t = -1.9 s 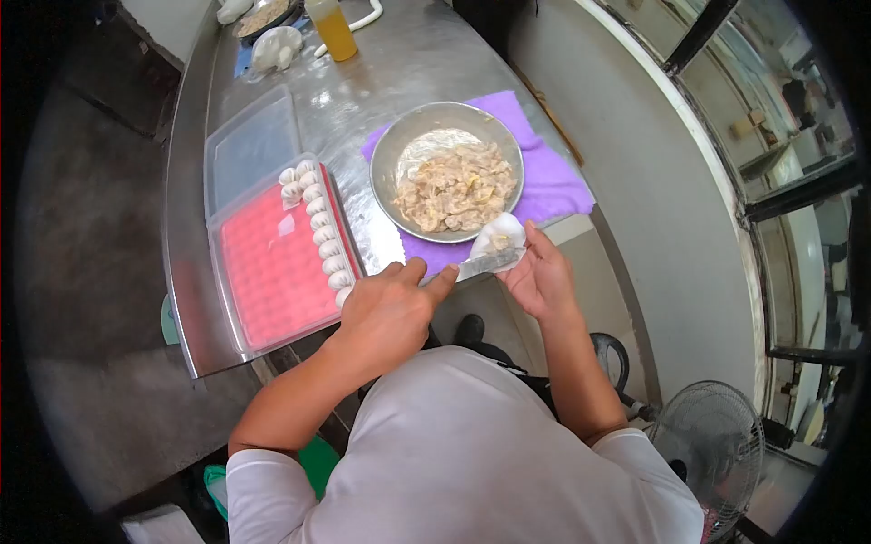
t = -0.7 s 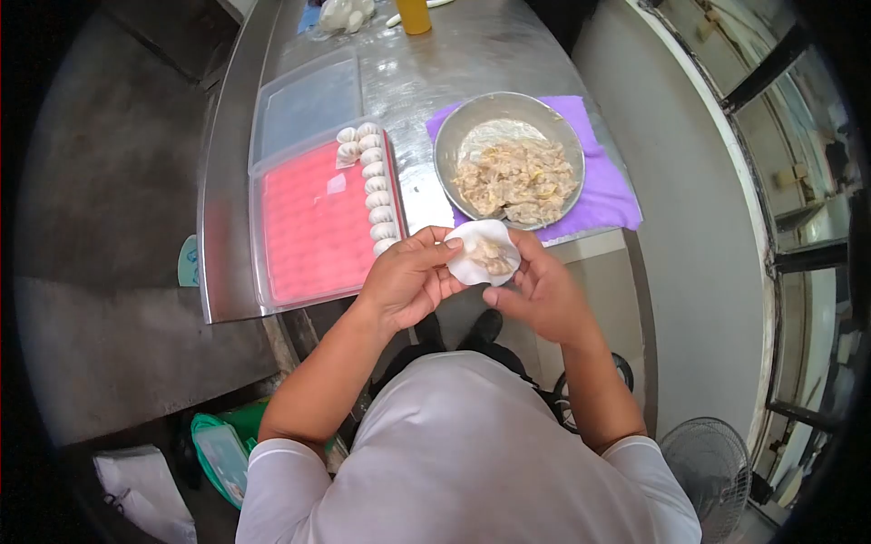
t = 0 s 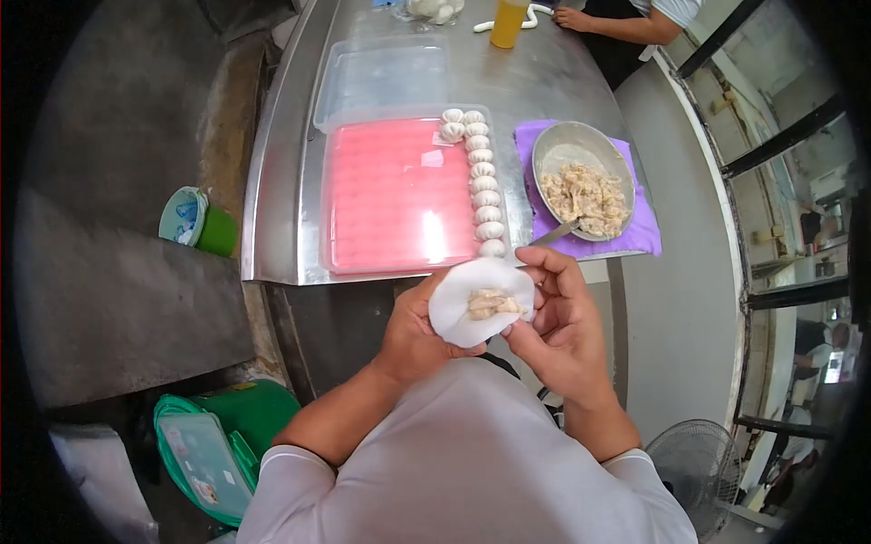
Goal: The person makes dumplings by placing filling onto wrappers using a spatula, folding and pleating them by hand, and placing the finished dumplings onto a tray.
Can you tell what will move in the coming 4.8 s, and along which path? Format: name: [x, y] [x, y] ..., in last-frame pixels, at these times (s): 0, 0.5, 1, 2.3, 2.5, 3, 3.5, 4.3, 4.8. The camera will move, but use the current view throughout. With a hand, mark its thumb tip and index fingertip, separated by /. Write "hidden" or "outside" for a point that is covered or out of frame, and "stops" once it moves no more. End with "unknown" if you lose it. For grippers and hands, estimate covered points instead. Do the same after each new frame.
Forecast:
white dumpling wrapper with filling: [480, 301] [396, 318] [458, 331] [487, 310] [490, 306] [507, 299] [524, 299] [546, 287] [512, 229]
left hand: [489, 340]/[491, 274] [425, 347]/[411, 288] [500, 352]/[494, 299] [516, 344]/[500, 289] [500, 333]/[496, 290] [514, 323]/[502, 282] [526, 306]/[514, 275] [540, 274]/[555, 266] [517, 244]/[514, 205]
right hand: [503, 326]/[519, 254] [436, 353]/[452, 278] [516, 326]/[515, 304] [518, 317]/[521, 294] [513, 318]/[516, 298] [525, 307]/[530, 291] [544, 300]/[546, 284] [569, 295]/[568, 272] [530, 216]/[533, 235]

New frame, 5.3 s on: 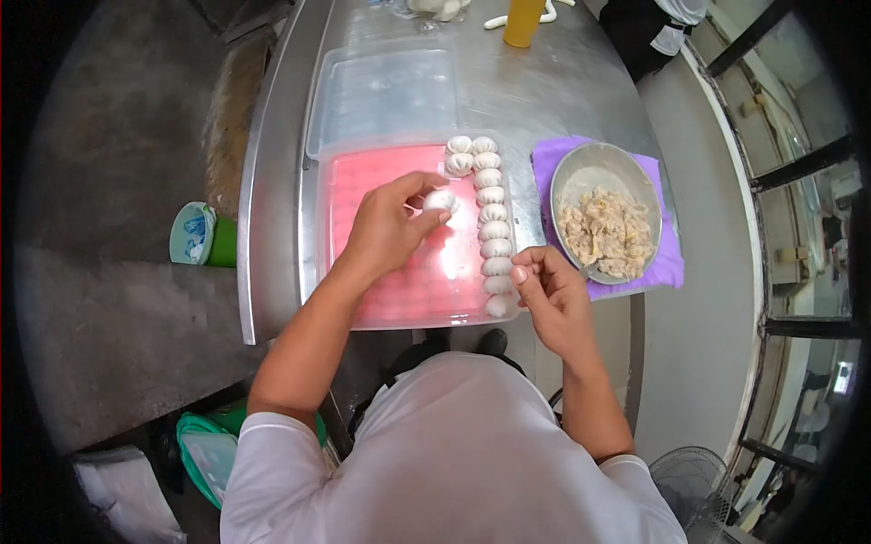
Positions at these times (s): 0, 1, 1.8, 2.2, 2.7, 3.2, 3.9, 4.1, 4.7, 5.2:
metal spatula: [584, 268] [584, 268] [586, 276] [567, 288] stops
white dumpling wrapper with filling: [440, 203] [463, 177] stops
left hand: [439, 215]/[441, 187] [467, 184]/[452, 164] [570, 311]/[588, 278] [673, 392]/[685, 375] [656, 413]/[667, 397] [725, 477]/[761, 424] [714, 518]/[766, 496] [719, 527]/[771, 500] [726, 507]/[758, 479] [714, 498]/[743, 478]
right hand: [518, 267]/[514, 266] [539, 286]/[538, 282] [662, 307]/[657, 305] [671, 341]/[665, 342] [667, 343]/[660, 347] [647, 314]/[642, 314] [645, 322]/[641, 321] [646, 326]/[642, 324] [643, 328]/[638, 329] [627, 328]/[621, 324]

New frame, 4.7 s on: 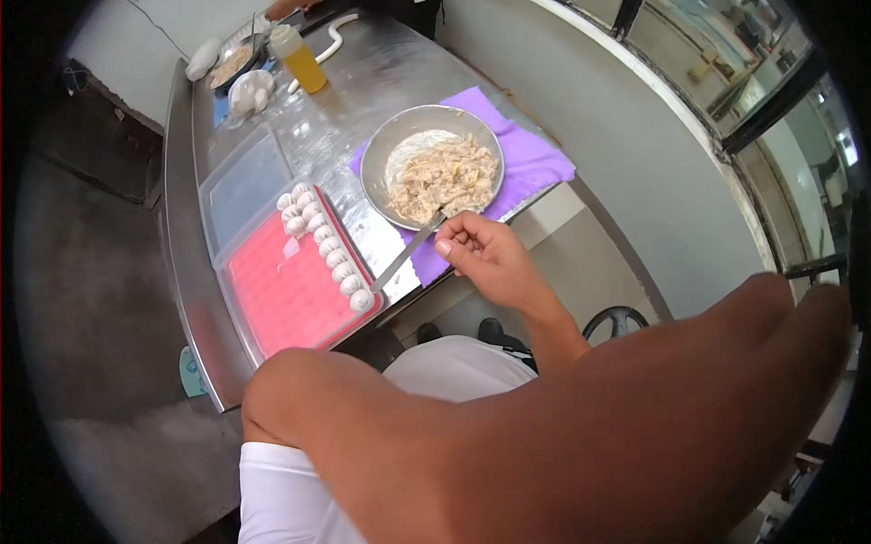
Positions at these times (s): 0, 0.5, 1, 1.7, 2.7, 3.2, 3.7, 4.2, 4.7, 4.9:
white dumpling wrapper with filling: hidden hidden hidden hidden [234, 171] [250, 168] [225, 149] [278, 218] [288, 288] [282, 299]
flat round dumpling wrapper: hidden hidden hidden hidden [234, 171] [251, 168] [231, 148] [295, 215] [306, 278] [303, 287]
left hand: [671, 435]/[733, 354] [585, 435]/[637, 382] [441, 327]/[443, 295] [388, 302]/[385, 276] [230, 189]/[231, 196] [237, 173]/[234, 174] [226, 149]/[230, 141] [259, 243]/[268, 221] [286, 290]/[278, 274] [281, 303]/[275, 288]
right hand: [439, 248]/[441, 251] [424, 258]/[426, 258] [424, 267]/[428, 267] [432, 272]/[438, 272] [390, 259]/[393, 257] [376, 245]/[385, 245] [289, 209]/[306, 160] [278, 199]/[275, 192] [289, 271]/[296, 257] [280, 295]/[290, 287]

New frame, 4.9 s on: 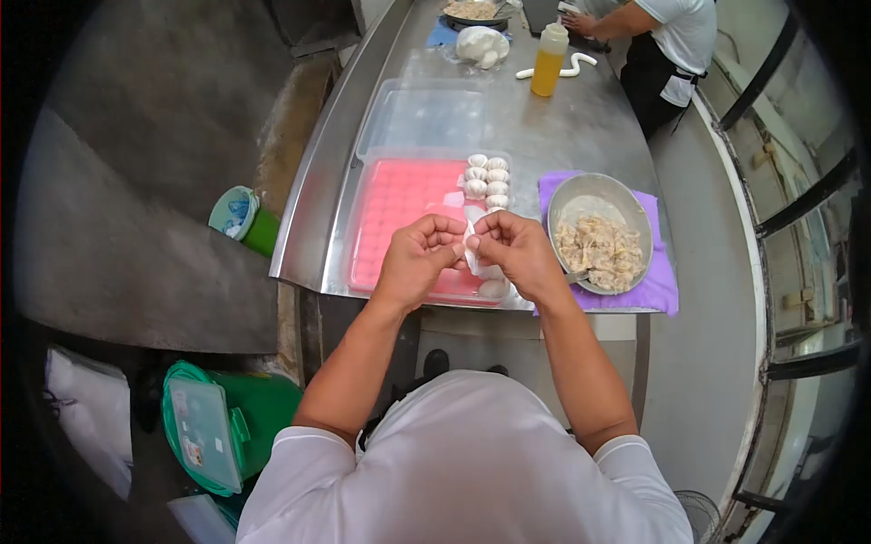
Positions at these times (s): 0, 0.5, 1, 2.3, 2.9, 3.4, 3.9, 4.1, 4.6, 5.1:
metal spatula: [574, 277] [574, 277] [574, 277] hidden [599, 277] [599, 255] [604, 265] [616, 276] [620, 275] [644, 302]
white dumpling wrapper with filling: [472, 245] [432, 247] [416, 245] [584, 282] [620, 331] [616, 321] [603, 307] [605, 307] [607, 307] [610, 315]
flat round dumpling wrapper: [472, 245] [444, 249] [434, 249] [409, 217] stops
left hand: [462, 245]/[464, 229] [415, 243]/[422, 228] [410, 233]/[417, 230] [582, 292]/[594, 273] [555, 288]/[576, 269] [551, 253]/[565, 248] [545, 273]/[563, 264] [554, 280]/[577, 274] [552, 284]/[573, 277] [570, 312]/[593, 304]
right hand: [468, 239]/[476, 239] [446, 242]/[448, 237] [434, 236]/[434, 233] [620, 285]/[596, 276] [639, 325]/[621, 313] [637, 314]/[618, 305] [626, 296]/[606, 285] [627, 296]/[608, 285] [627, 300]/[611, 291] [635, 303]/[610, 296]

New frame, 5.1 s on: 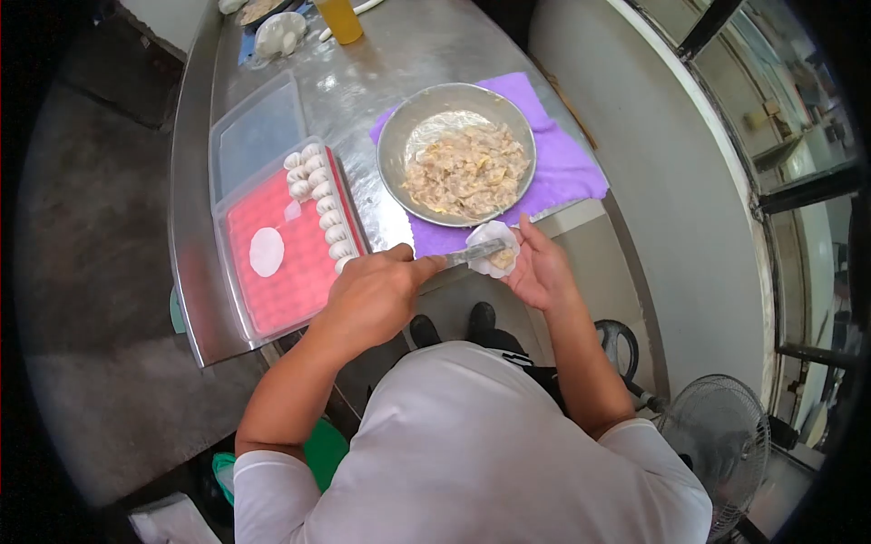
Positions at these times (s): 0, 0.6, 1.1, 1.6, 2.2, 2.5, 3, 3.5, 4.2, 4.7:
metal spatula: [467, 254] [465, 217] [464, 239] [474, 237] [457, 219] [404, 243] stops
white dumpling wrapper with filling: [493, 249] [514, 241] [507, 239] [506, 236] [530, 241] [505, 239] [427, 272] [286, 395] [236, 429] [231, 439]
left hand: [411, 286]/[442, 260] [425, 234]/[442, 217] [414, 269]/[438, 248] [423, 275]/[451, 250] [419, 241]/[444, 219] [477, 236]/[473, 216] [399, 302]/[417, 267] [320, 433]/[290, 362] [260, 440]/[232, 411] [257, 458]/[228, 428]
right hand: [524, 217]/[488, 224] [541, 215]/[513, 218] [537, 213]/[506, 213] [536, 210]/[505, 209] [546, 221]/[527, 221] [534, 217]/[504, 211] [453, 305]/[437, 248] [320, 416]/[306, 354] [251, 436]/[246, 425] [243, 445]/[236, 435]

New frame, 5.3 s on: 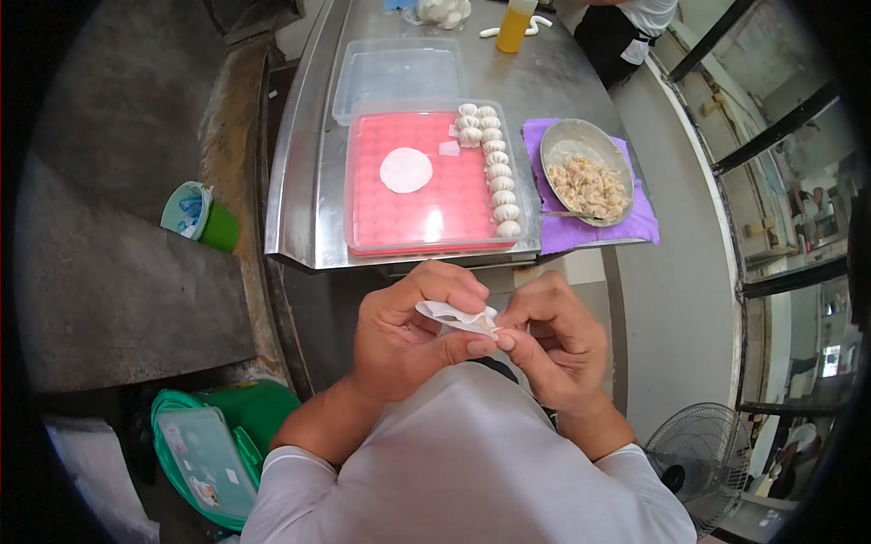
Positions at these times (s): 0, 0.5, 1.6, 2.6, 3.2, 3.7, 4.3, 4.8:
white dumpling wrapper with filling: [460, 320] [479, 328] [557, 302] [604, 236] [538, 186] [481, 152] [481, 140] [477, 142]
left hand: [488, 349]/[480, 305] [497, 356]/[492, 315] [552, 318]/[541, 284] [591, 226]/[602, 223] [539, 198]/[535, 171] [483, 164]/[478, 142] [476, 150]/[484, 134] [438, 130]/[439, 106]
right hand: [499, 336]/[504, 321] [506, 338]/[511, 318] [562, 313]/[569, 299] [612, 254]/[614, 228] [551, 178]/[551, 199] [517, 162]/[512, 177] [534, 180]/[530, 183] [539, 174]/[535, 178]

